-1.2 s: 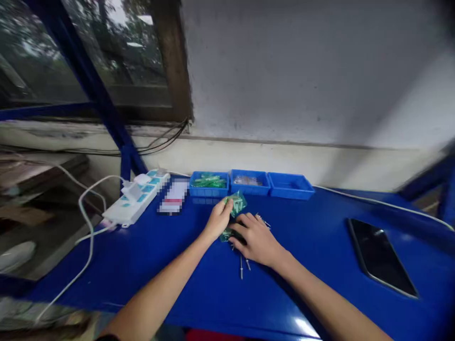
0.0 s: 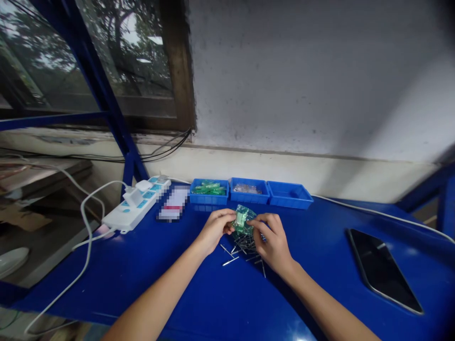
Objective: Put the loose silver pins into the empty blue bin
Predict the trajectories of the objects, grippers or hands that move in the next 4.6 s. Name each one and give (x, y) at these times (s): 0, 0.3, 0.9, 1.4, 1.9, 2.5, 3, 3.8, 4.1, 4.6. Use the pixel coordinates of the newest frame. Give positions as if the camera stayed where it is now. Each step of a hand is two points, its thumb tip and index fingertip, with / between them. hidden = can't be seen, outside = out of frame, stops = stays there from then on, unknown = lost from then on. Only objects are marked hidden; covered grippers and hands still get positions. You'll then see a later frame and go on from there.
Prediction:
green plastic packet: (244, 219) (252, 218) (249, 214) (248, 218) (214, 185) hidden hidden hidden hidden hidden
green plastic packet: (241, 224) (241, 224) (241, 224) (241, 224) (241, 224) (241, 223) (237, 220) (262, 212) (250, 223) (249, 219)
left hand: (238, 215)/(239, 217) (244, 224)/(253, 225) (239, 216)/(246, 213) (246, 222)/(244, 205) (213, 185)/(212, 182) (228, 215)/(227, 212) (226, 214)/(225, 210) (239, 212)/(250, 221) (240, 216)/(243, 214) (243, 217)/(248, 217)
right hand: (257, 228)/(247, 225) (260, 216)/(250, 220) (254, 225)/(250, 220) (253, 227)/(245, 222) (269, 221)/(263, 221) (265, 224)/(259, 224) (253, 227)/(249, 227) (268, 222)/(264, 214) (261, 224)/(254, 218) (260, 231)/(246, 219)

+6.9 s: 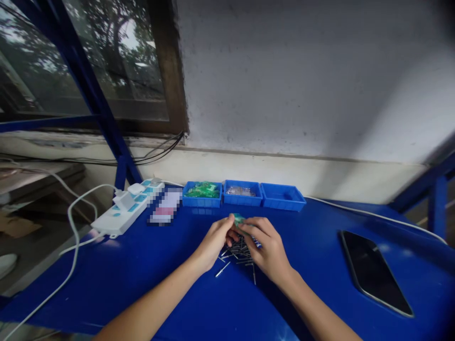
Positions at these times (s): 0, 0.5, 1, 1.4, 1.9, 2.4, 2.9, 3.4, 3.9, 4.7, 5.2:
green plastic packet: (238, 221) (233, 218) (233, 214) (252, 218) (215, 209) (222, 212) (228, 215) (207, 190) (210, 190) hidden hidden
left hand: (233, 216)/(240, 228) (225, 214)/(226, 218) (224, 212)/(226, 214) (237, 232)/(244, 227) (214, 204)/(213, 206) unknown

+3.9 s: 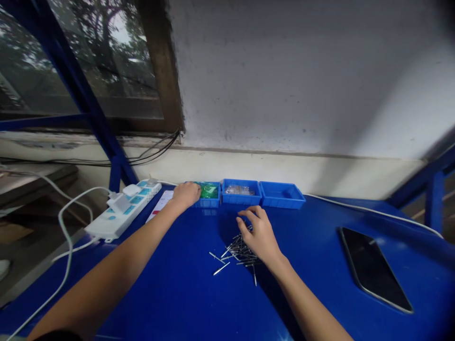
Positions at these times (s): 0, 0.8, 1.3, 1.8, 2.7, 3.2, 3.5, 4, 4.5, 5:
silver pin: hidden hidden hidden hidden hidden hidden hidden hidden (230, 233) (232, 222)
left hand: (200, 191)/(198, 194) (238, 228)/(247, 227) (227, 223)/(235, 221) (232, 218)/(234, 222) (230, 218)/(233, 222) (231, 219)/(229, 232) (230, 220)/(226, 231) (228, 240)/(221, 237) (222, 230)/(223, 233) (226, 226)/(226, 229)
right hand: (241, 219)/(238, 215) (254, 222)/(245, 217) (244, 224)/(241, 220) (244, 221)/(242, 224) (238, 225)/(236, 228) (237, 226)/(235, 228) (238, 225)/(235, 227) (276, 203)/(274, 205) (260, 214)/(259, 215) (241, 224)/(239, 225)

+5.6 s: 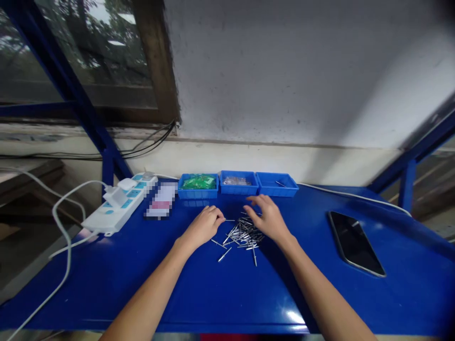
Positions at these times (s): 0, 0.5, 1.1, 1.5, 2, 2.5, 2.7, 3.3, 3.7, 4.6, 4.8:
silver pin: hidden hidden (227, 222) (228, 212) (269, 187) hidden hidden hidden hidden hidden hidden
silver pin: hidden hidden hidden hidden hidden (230, 216) (231, 218) (234, 207) (249, 196) (285, 172) hidden
left hand: (224, 217)/(223, 222) (225, 208)/(224, 219) (221, 221)/(224, 221) (222, 210)/(223, 217) (223, 229)/(219, 226) (223, 217)/(225, 218) (227, 217)/(230, 219) (225, 209)/(228, 204) (219, 226)/(222, 228) (235, 228)/(242, 226) (231, 223)/(232, 226)
right hand: (249, 207)/(249, 201) (238, 217)/(236, 216) (271, 195)/(273, 191) (234, 217)/(231, 212) (269, 192)/(264, 191) (241, 214)/(238, 208) (235, 218)/(233, 218) (247, 209)/(244, 210) (293, 185)/(297, 191) (293, 183)/(292, 184) (280, 192)/(283, 189)

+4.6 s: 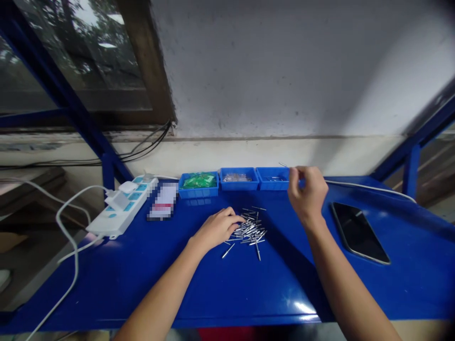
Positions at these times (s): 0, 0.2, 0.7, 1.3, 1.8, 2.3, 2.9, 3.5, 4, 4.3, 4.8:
silver pin: hidden hidden hidden hidden (233, 211) (289, 171) hidden hidden hidden hidden hidden
silver pin: hidden hidden hidden hidden hidden hidden (231, 215) (264, 193) hidden hidden hidden
silver pin: hidden hidden hidden hidden hidden hidden hidden hidden (235, 218) (233, 214) (286, 167)
left hand: (237, 224)/(244, 223) (233, 220)/(234, 223) (231, 209)/(233, 210) (236, 222)/(236, 225) (227, 206)/(229, 217) (232, 223)/(234, 222) (225, 210)/(226, 216) (236, 218)/(234, 223) (228, 216)/(228, 222) (228, 209)/(229, 219) (237, 225)/(238, 225)
right hand: (292, 177)/(291, 177) (280, 186)/(283, 183) (238, 216)/(236, 217) (271, 188)/(275, 190) (242, 213)/(240, 214) (291, 177)/(292, 174) (238, 217)/(236, 216) (274, 196)/(270, 197) (256, 202)/(255, 196) (241, 214)/(238, 215) (300, 175)/(301, 173)

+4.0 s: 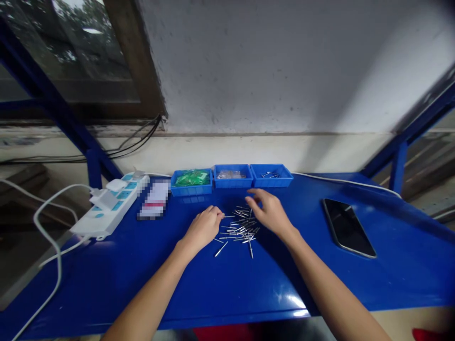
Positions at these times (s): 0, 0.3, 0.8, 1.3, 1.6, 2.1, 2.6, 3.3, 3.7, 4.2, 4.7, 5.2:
silver pin: (229, 216) (227, 212) (280, 164) hidden hidden hidden hidden hidden hidden hidden hidden hidden
silver pin: hidden hidden hidden (227, 209) (251, 190) hidden hidden hidden hidden hidden hidden hidden
silver pin: hidden hidden hidden hidden hidden hidden hidden hidden (228, 210) (298, 159) hidden hidden
silver pin: hidden hidden hidden hidden hidden hidden hidden hidden hidden hidden (223, 204) (229, 213)
left hand: (222, 214)/(222, 220) (222, 207)/(223, 216) (231, 222)/(232, 223) (219, 204)/(221, 215) (226, 213)/(226, 216) (226, 217)/(228, 220) (224, 210)/(227, 209) (229, 215)/(231, 218) (221, 203)/(222, 215) (233, 215)/(235, 213) (217, 202)/(219, 209) (223, 204)/(221, 218)
right hand: (250, 199)/(250, 193) (235, 212)/(232, 213) (294, 172)/(295, 170) (236, 211)/(234, 210) (264, 197)/(260, 198) (253, 199)/(251, 193) (236, 212)/(233, 212) (275, 184)/(276, 180) (235, 212)/(232, 210) (305, 173)/(305, 172) (238, 207)/(233, 206) (238, 212)/(235, 211)

